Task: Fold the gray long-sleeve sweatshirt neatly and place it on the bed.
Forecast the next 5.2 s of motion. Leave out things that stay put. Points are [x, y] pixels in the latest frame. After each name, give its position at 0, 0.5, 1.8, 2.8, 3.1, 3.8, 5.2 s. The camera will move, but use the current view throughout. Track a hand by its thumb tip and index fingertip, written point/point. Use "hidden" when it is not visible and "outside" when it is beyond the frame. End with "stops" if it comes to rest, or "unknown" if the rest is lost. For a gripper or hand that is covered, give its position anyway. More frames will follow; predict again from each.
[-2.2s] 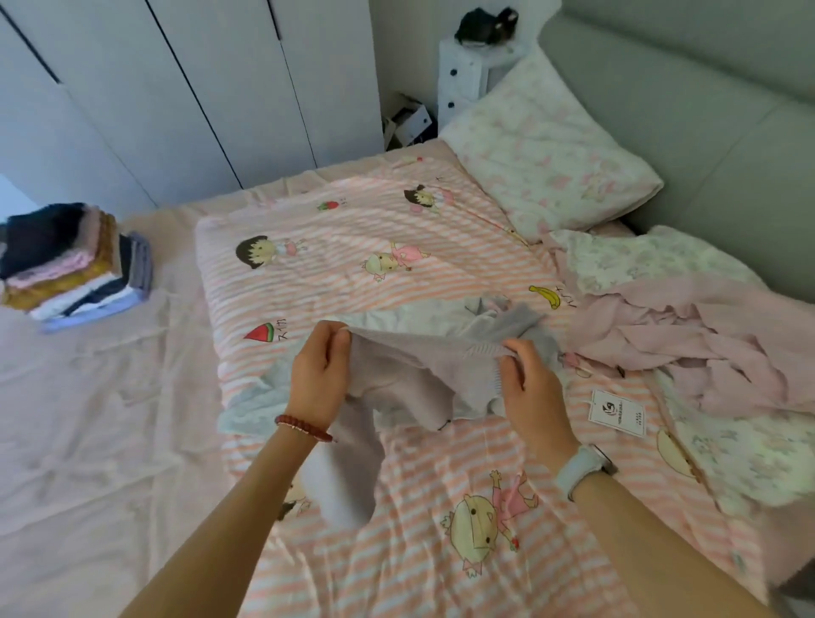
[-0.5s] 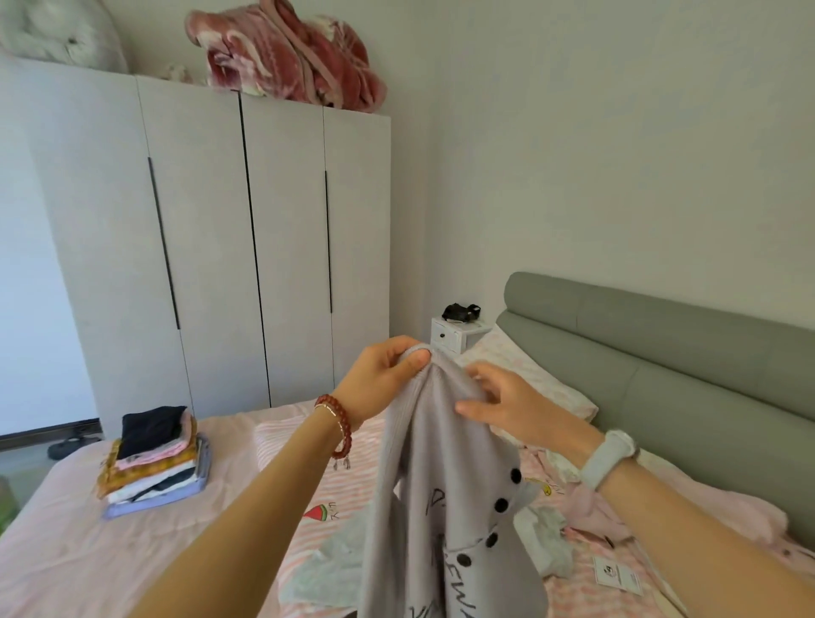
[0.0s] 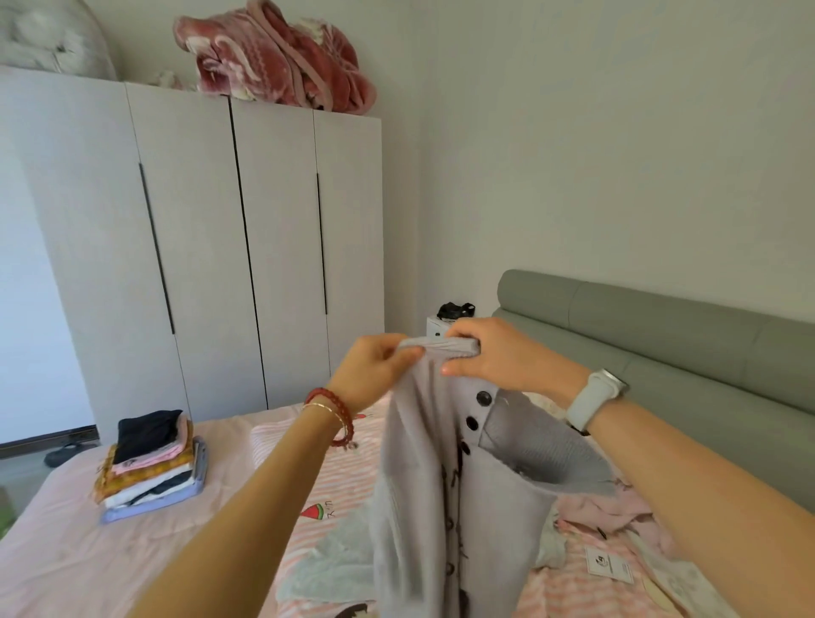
gray long-sleeve sweatshirt: [458, 491] [380, 483] [434, 603] outside outside outside outside
left hand: [423, 347]/[418, 369] [372, 307]/[372, 315] [384, 424]/[368, 409] outside outside [512, 617]/[501, 586] [537, 570]/[533, 571]
right hand: [435, 369]/[443, 352] [445, 518]/[430, 458] [479, 430]/[480, 406] outside outside outside [647, 575]/[645, 567]

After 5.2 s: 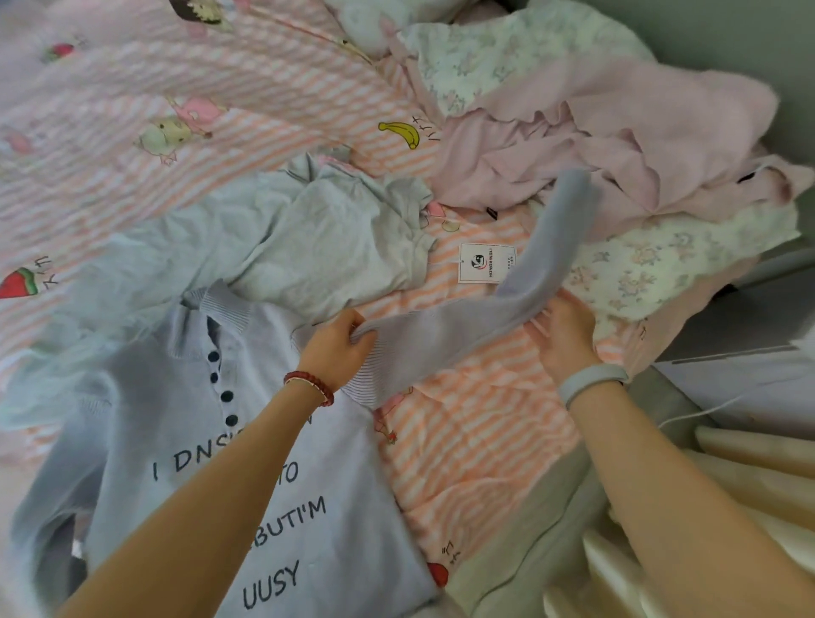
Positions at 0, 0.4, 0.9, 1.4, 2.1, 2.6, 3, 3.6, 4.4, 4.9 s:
gray long-sleeve sweatshirt: [274, 491] [297, 483] [225, 515] [222, 534] [241, 501] [235, 510] [266, 479] [230, 502] [229, 507] [239, 505]
left hand: [372, 327]/[364, 333] [364, 330]/[354, 332] [195, 343]/[207, 336] [96, 561]/[120, 549] [146, 587]/[151, 596] [75, 574]/[34, 554] [84, 555]/[96, 528] outside [104, 537]/[76, 487] [153, 455]/[162, 454]
right hand: [538, 296]/[540, 278] [553, 293]/[543, 297] [397, 271]/[390, 297] outside/[191, 598] [325, 412]/[342, 375] [291, 429]/[288, 389] [158, 559]/[166, 508] [82, 585]/[94, 547] [180, 574]/[183, 603] [298, 579]/[312, 600]

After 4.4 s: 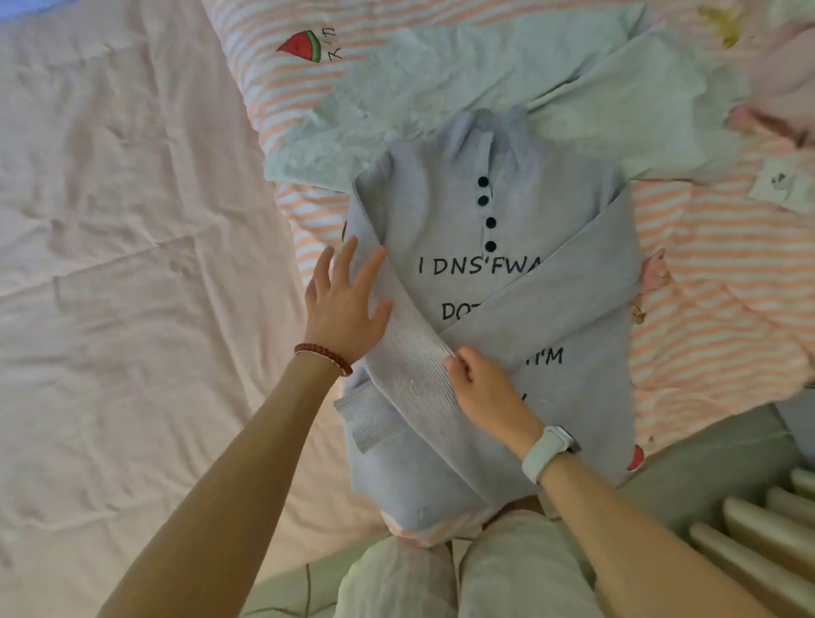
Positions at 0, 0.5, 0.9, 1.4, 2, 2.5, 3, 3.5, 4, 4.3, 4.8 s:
gray long-sleeve sweatshirt: [490, 319] [491, 323] [490, 326] [493, 307] [505, 288] [498, 384] [505, 380] [499, 376] [503, 384] [500, 385] [506, 317]
left hand: [389, 297]/[377, 242] [446, 241]/[441, 247] [464, 273]/[463, 231] [425, 194]/[413, 143] [441, 164]/[423, 166] [431, 438]/[434, 416] [459, 365]/[456, 359] [441, 469]/[485, 381] [467, 404]/[455, 406] [440, 301]/[431, 268] [432, 219]/[414, 198]
right hand: [447, 356]/[452, 379] [548, 401]/[558, 423] [616, 374]/[626, 348] [578, 192]/[572, 190] [590, 162]/[592, 166] [618, 412]/[584, 360] [593, 351]/[579, 345] [590, 395]/[561, 380] [562, 395]/[571, 401] [573, 296]/[556, 261] [619, 214]/[628, 194]

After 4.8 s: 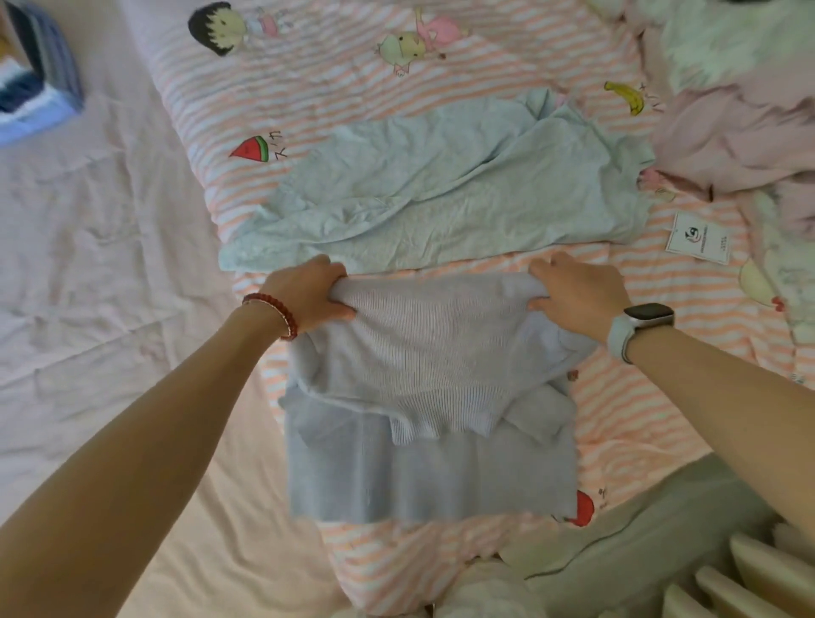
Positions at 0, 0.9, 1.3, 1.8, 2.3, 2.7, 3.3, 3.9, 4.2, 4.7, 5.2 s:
gray long-sleeve sweatshirt: [433, 389] [433, 393] [436, 389] [416, 387] [357, 384] [351, 385] [355, 378] [347, 379] [327, 457] outside outside
left hand: [356, 305]/[341, 286] [405, 393]/[398, 348] [410, 381]/[400, 340] [460, 409]/[448, 370] [274, 370]/[279, 357] [289, 386]/[287, 368] [321, 372]/[308, 377] [317, 380]/[304, 378] [306, 501]/[309, 427] outside outside
right hand: [529, 286]/[537, 266] [481, 391]/[483, 355] [545, 372]/[563, 344] [526, 398]/[533, 386] [351, 374]/[350, 353] [319, 363]/[301, 368] [380, 386]/[397, 341] [354, 390]/[366, 346] [366, 439]/[370, 338] outside outside

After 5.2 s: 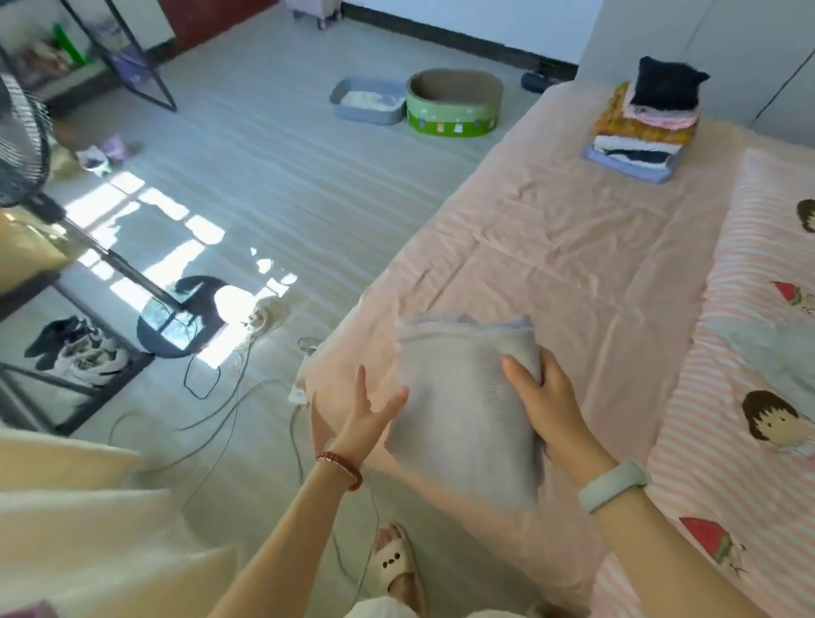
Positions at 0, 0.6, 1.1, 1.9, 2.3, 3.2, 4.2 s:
gray long-sleeve sweatshirt: [465, 408] [355, 361] [277, 297] [264, 170] [372, 85] [561, 18] [675, 71]
left hand: [412, 383]/[365, 361] [314, 332]/[313, 342] [242, 272]/[246, 281] [248, 143]/[245, 155] [359, 61]/[353, 68] outside/[569, 3] [694, 57]/[696, 66]
right hand: [501, 356]/[506, 346] [399, 310]/[395, 318] [304, 260]/[310, 262] [303, 159]/[323, 152] [411, 78]/[428, 79] [577, 19]/[596, 29] [693, 65]/[713, 73]

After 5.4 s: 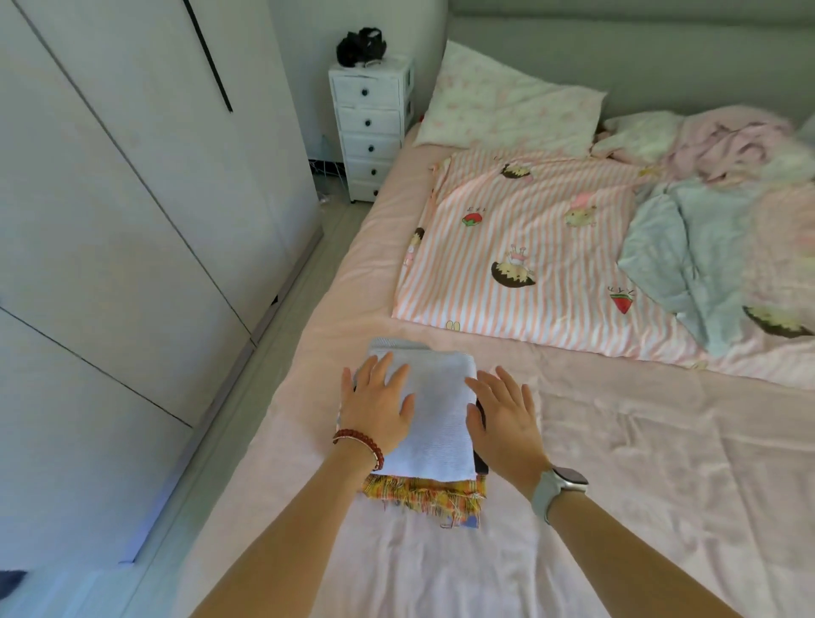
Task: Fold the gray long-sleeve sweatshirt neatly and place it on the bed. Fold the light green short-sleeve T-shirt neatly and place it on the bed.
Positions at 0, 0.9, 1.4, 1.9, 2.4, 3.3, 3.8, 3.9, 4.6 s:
left hand: [409, 388]/[405, 356] outside outside outside outside outside outside [810, 199]/[784, 199] [763, 210]/[746, 212]
right hand: [472, 397]/[466, 375] outside unknown

